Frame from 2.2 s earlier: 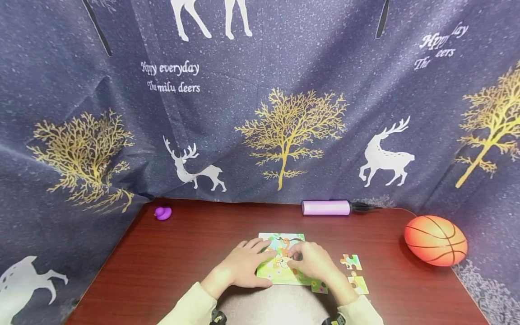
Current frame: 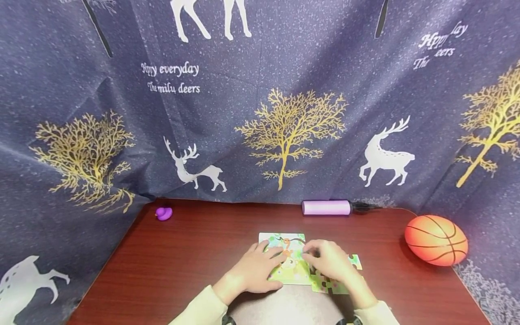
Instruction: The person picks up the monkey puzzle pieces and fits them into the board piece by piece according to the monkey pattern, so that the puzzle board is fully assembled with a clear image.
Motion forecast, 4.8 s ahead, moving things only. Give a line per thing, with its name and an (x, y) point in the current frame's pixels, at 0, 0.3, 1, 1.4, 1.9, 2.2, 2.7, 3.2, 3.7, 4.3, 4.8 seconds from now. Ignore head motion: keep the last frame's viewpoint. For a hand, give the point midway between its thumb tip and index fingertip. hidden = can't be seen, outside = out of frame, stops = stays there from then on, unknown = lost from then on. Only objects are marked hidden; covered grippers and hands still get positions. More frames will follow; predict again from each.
blue, green and orange puzzle piece: (355, 261) (353, 261) (348, 260) (348, 258) (349, 257) (342, 256) (316, 254) (300, 250) stops
right hand: (302, 255) (335, 254) (349, 264) (348, 262) (348, 262) (346, 256) (321, 248) (306, 247) (301, 246) (302, 247) (300, 251)

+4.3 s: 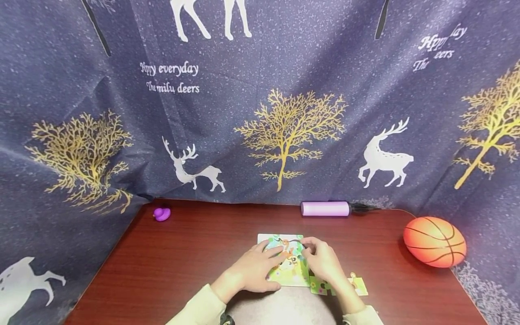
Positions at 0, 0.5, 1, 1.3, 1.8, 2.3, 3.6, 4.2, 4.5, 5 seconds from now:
right hand: (300, 248) (299, 252) (296, 259) (296, 258) (296, 257) (296, 257) (312, 271) (317, 286) stops

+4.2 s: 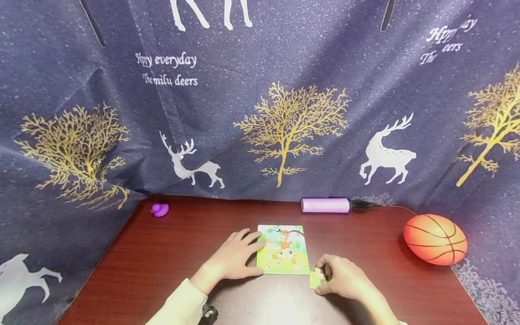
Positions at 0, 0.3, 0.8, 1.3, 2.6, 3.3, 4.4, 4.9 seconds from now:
green corner puzzle piece: (317, 279) (317, 279) (317, 279) (315, 276) (296, 272) (269, 263) stops
right hand: (316, 283) (317, 283) (316, 284) (313, 278) (297, 266) (272, 259) (281, 258) (310, 262)

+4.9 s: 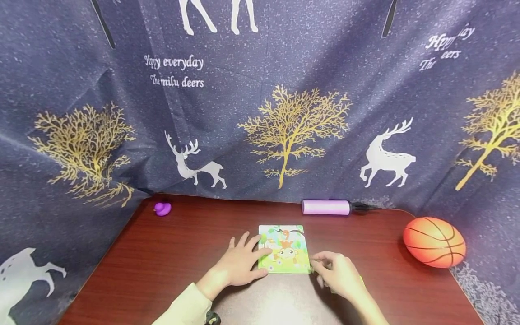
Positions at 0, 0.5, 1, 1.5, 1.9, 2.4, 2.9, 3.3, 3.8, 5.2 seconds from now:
green flowered edge puzzle piece: (338, 285) (336, 285) (337, 285) (337, 286) (338, 287) (338, 287) (337, 286) (337, 286) (337, 286) (329, 279)
left hand: (269, 262) (269, 261) (270, 260) (269, 258) (269, 258) (269, 273) (272, 277) (272, 275) (268, 272) unknown
right hand: (311, 262) (333, 278) (336, 290) (338, 292) (341, 292) (343, 294) (339, 292) (339, 292) (340, 292) (333, 279)

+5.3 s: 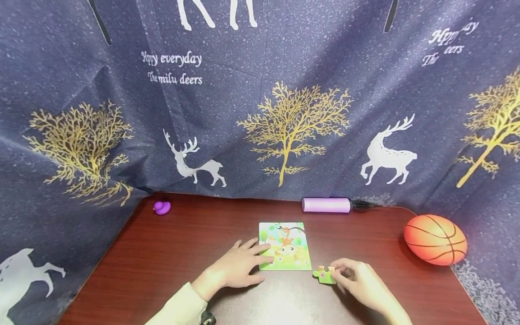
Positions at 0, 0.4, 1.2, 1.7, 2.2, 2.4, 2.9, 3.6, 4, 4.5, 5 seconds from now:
green flowered edge puzzle piece: (326, 275) (299, 266) (288, 260) (287, 262) (285, 259) (284, 259) (284, 259) stops
right hand: (329, 273) (303, 260) (292, 256) (291, 257) (289, 254) (289, 253) (292, 259) (293, 261) (296, 260) (357, 274) (353, 288)

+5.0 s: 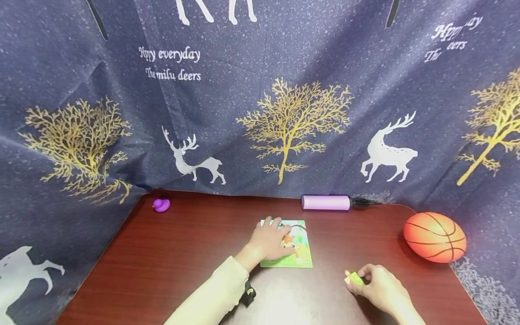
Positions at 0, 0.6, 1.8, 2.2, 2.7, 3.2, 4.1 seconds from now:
yellow-green corner puzzle piece: (355, 280) (354, 282) (310, 254) (301, 253) stops
right hand: (352, 285) (356, 284) (316, 251) (305, 249) (304, 251) (300, 252) (305, 253)

